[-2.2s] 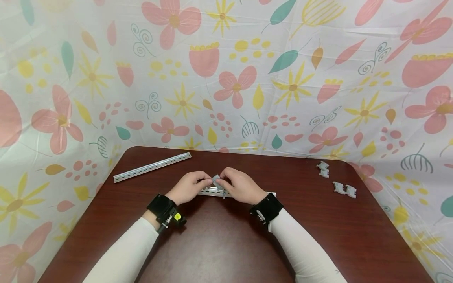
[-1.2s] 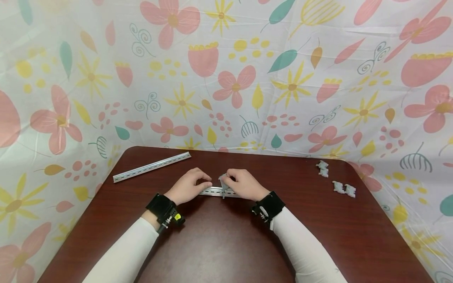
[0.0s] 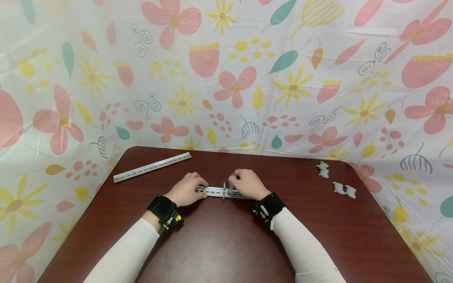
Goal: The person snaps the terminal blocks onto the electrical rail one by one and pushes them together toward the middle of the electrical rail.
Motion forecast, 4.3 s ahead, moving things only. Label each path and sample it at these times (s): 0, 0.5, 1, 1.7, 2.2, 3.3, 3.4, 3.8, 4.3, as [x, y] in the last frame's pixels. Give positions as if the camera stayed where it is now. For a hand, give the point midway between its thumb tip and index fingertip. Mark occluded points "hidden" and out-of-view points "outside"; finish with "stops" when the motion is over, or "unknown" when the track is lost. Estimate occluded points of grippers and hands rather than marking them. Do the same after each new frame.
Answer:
right hand: [243, 180] [243, 183] [241, 187] [238, 189] [237, 192] stops

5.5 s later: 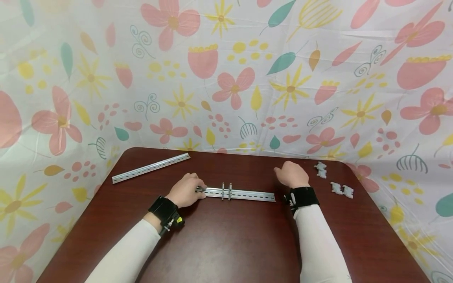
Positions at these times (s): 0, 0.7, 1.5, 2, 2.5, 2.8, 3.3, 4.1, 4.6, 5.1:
gray terminal block: [336, 188] [336, 188] hidden hidden hidden hidden hidden [315, 167] [297, 164] [282, 163]
right hand: [286, 175] [311, 177] [337, 182] [339, 186] [339, 186] [339, 185] [338, 186] [322, 176] [304, 164] [288, 162]

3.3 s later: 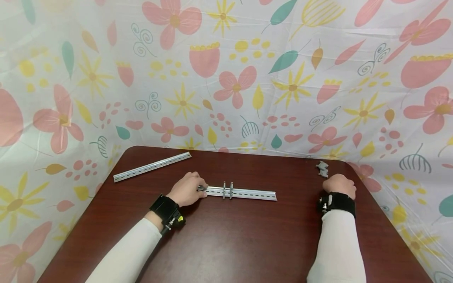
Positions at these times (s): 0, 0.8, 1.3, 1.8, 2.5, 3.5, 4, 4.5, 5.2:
gray terminal block: hidden [317, 167] [299, 164] [283, 162] [261, 165] [229, 174] [221, 181] stops
left hand: [214, 192] [214, 192] [214, 192] [214, 192] [214, 191] [219, 179] [223, 184] stops
right hand: [340, 185] [324, 175] [306, 163] [290, 162] [268, 164] [236, 174] [226, 181] [225, 181] [226, 185]

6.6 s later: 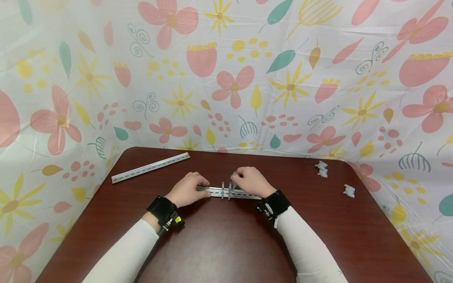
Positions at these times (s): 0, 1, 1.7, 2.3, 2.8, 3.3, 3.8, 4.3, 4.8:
gray terminal block: [234, 178] [235, 187] [234, 190] stops
right hand: [246, 179] [244, 186] [243, 189] [243, 192] [243, 192] [244, 194] [243, 196] [243, 194] [245, 192]

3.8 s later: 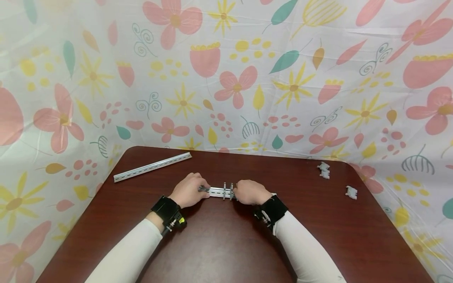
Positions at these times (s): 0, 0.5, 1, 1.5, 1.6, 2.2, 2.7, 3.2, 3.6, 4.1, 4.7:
left hand: [216, 193] [216, 193] [218, 192] [229, 194] [230, 195] [233, 197] [235, 197] [237, 198] [237, 197] [231, 199] [212, 192]
right hand: [245, 196] [245, 194] [247, 192] [246, 193] [247, 194] [248, 196] [246, 195] [242, 193] [241, 192] [244, 195] [259, 195]

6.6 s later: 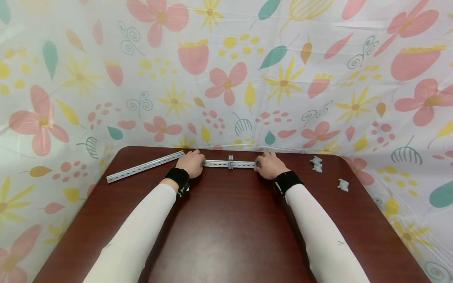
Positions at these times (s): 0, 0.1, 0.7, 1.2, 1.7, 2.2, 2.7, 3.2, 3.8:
left hand: [209, 164] [209, 163] [209, 160] [209, 159] [192, 157] [161, 163] [144, 172] [132, 174] [131, 175]
right hand: [262, 165] [262, 165] [261, 163] [261, 161] [258, 160] [247, 160] [231, 168] [217, 176] [210, 184]

